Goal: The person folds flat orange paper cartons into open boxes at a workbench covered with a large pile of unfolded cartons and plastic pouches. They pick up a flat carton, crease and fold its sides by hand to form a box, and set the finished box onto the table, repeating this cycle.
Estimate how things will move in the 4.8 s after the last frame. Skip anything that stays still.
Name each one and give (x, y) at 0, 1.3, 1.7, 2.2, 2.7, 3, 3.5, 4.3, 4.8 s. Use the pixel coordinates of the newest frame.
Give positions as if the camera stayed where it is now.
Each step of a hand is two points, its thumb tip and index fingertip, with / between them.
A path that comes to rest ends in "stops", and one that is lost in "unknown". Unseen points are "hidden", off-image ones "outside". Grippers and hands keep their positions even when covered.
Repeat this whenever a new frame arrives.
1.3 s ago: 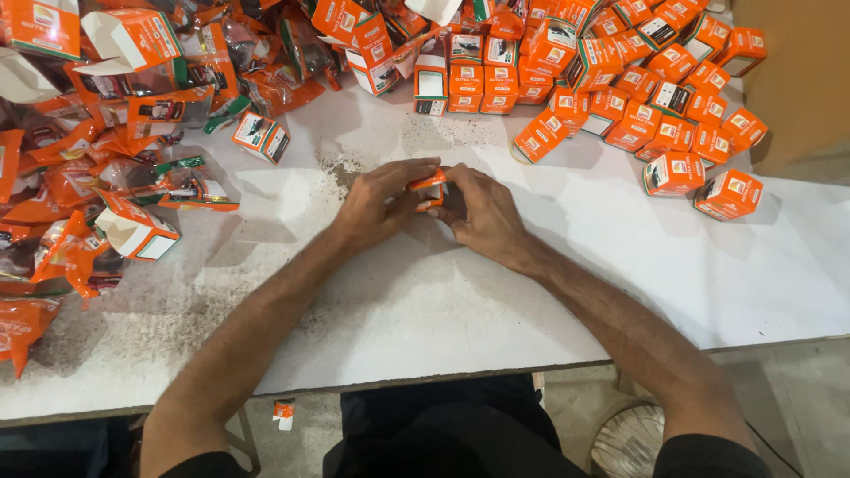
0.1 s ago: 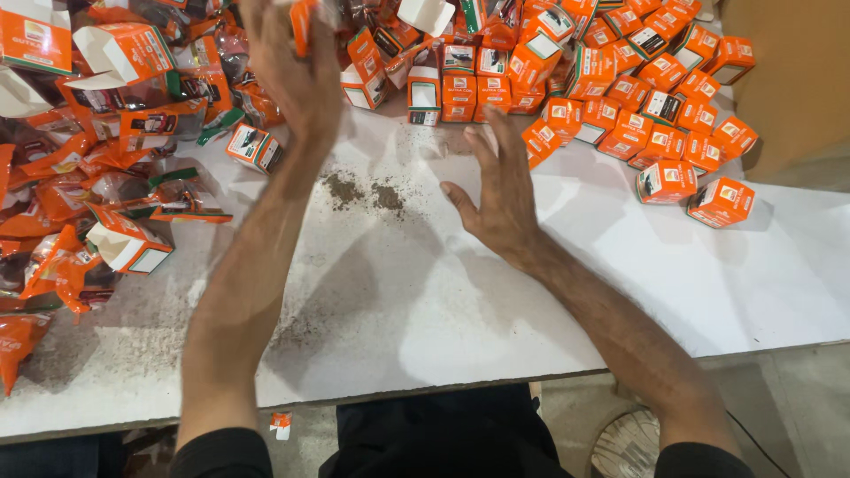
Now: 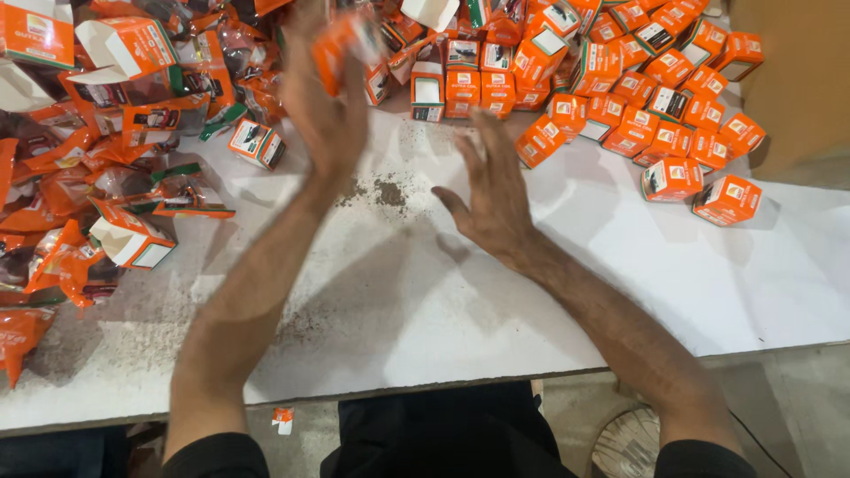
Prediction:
small orange carton: (256, 143) (256, 143) (256, 143) (256, 143) (256, 143) (256, 143) (256, 143) (302, 210) (592, 71)
small orange carton: (345, 46) (435, 180) (428, 182) (422, 186) (426, 188) (424, 188) (429, 192) (533, 101) (533, 101)
left hand: (364, 45)/(347, 11) (423, 205)/(429, 172) (425, 172)/(402, 147) (425, 182)/(416, 174) (416, 178)/(429, 157) (421, 199)/(425, 174) (420, 209)/(423, 191) (333, 224)/(299, 190) (380, 73)/(365, 20)
right hand: (433, 192)/(458, 130) (428, 214)/(434, 166) (423, 213)/(430, 164) (430, 210)/(430, 171) (428, 211)/(433, 178) (425, 210)/(450, 177) (419, 212)/(437, 171) (425, 205)/(450, 134) (463, 148)/(512, 84)

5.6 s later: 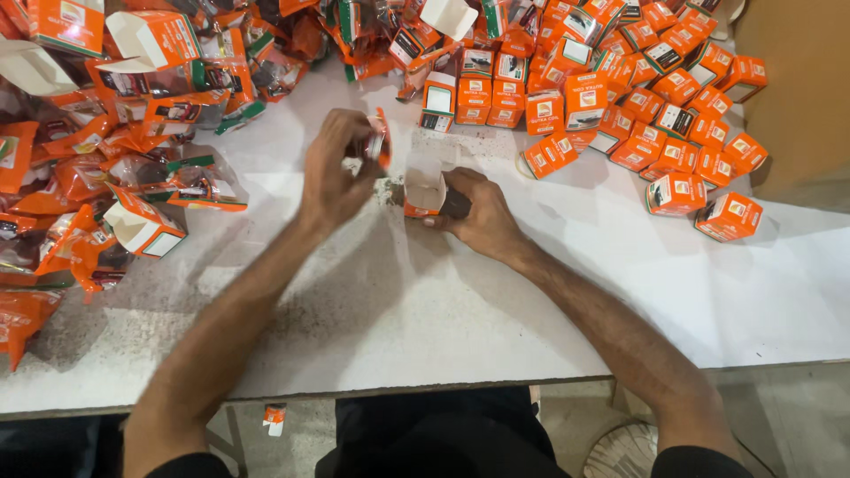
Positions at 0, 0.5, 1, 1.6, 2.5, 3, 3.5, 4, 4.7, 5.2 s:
small orange carton: (428, 198) (438, 203) (429, 195) (422, 194) (424, 195) (423, 195) (427, 197) (430, 192) (464, 143) (491, 150)
orange plastic parts pouch: (371, 141) (420, 193) (427, 185) (419, 183) hidden hidden hidden hidden hidden hidden
small orange carton: (143, 224) (143, 224) (143, 224) (143, 224) (143, 224) (143, 224) (143, 224) (143, 224) (143, 224) (404, 211)
left hand: (382, 158)/(379, 134) (418, 210)/(423, 188) (422, 178)/(416, 172) (421, 184)/(420, 172) (421, 183)/(430, 162) (406, 164)/(405, 183) (416, 169)/(411, 184) (427, 202)/(429, 176) (314, 227)/(301, 182) (417, 253)/(387, 189)
right hand: (424, 227)/(433, 183) (420, 224)/(425, 182) (422, 219)/(435, 167) (429, 219)/(432, 173) (434, 216)/(429, 179) (433, 217)/(432, 168) (439, 215)/(429, 175) (434, 215)/(460, 175) (459, 166)/(474, 115) (411, 261)/(407, 186)

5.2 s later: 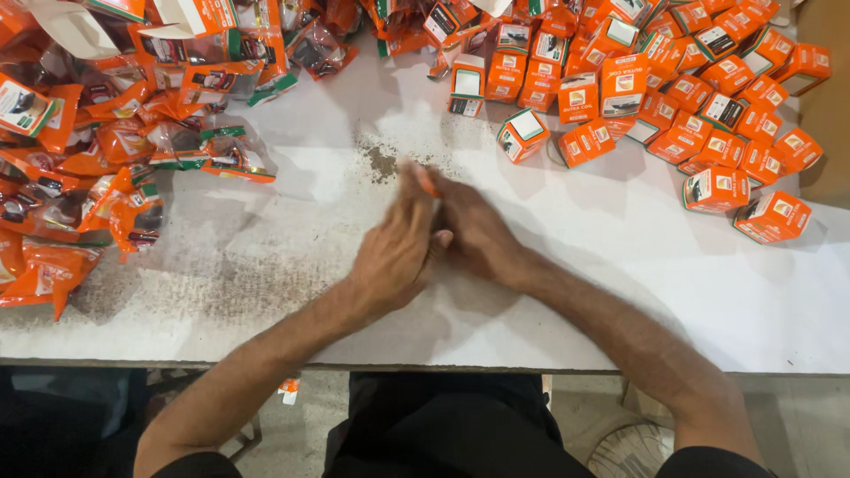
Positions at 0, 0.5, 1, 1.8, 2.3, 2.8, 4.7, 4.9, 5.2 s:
small orange carton: (428, 193) (431, 201) (454, 201) (429, 199) (431, 199) (436, 200) hidden hidden hidden
orange plastic parts pouch: (236, 154) (226, 139) (434, 184) (423, 191) hidden hidden hidden hidden hidden
left hand: (437, 237)/(412, 169) (256, 154)/(234, 127) (421, 206)/(437, 184) (416, 188)/(420, 184) (429, 210)/(438, 184) (432, 231)/(428, 212) unknown
right hand: (431, 244)/(432, 168) (427, 229)/(438, 185) (445, 221)/(442, 174) (438, 222)/(433, 184) (443, 219)/(454, 186) (444, 225)/(452, 176) (447, 167)/(449, 112) (381, 144)/(390, 57) (403, 167)/(405, 94)

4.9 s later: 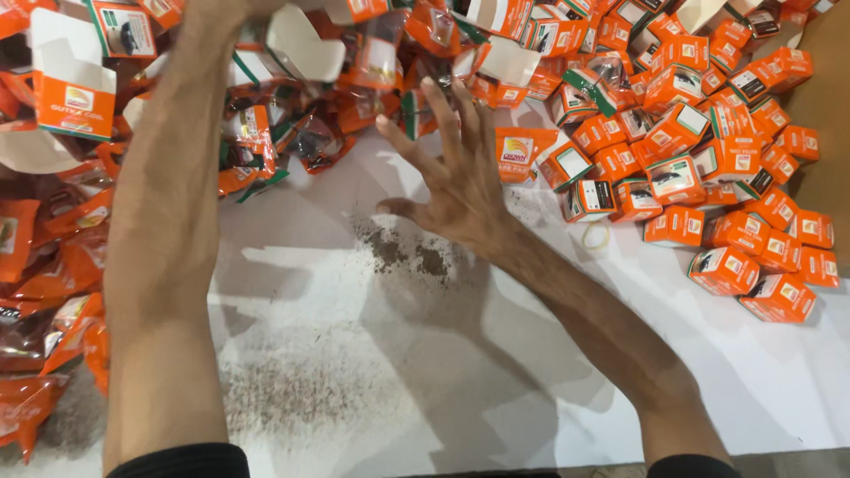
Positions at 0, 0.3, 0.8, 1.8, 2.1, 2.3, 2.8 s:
small orange carton: hidden hidden hidden (474, 274) (494, 273) (484, 263) (481, 265)
orange plastic parts pouch: hidden (400, 123) (400, 123) (385, 252) (480, 263) (467, 261) (470, 257)
small orange carton: hidden hidden (352, 95) (318, 181) stops
right hand: (376, 209)/(384, 125) (397, 223)/(397, 153) (519, 153)/(548, 80) (466, 300)/(477, 257) (476, 291)/(476, 259) (464, 293)/(474, 256) (461, 292)/(479, 249)

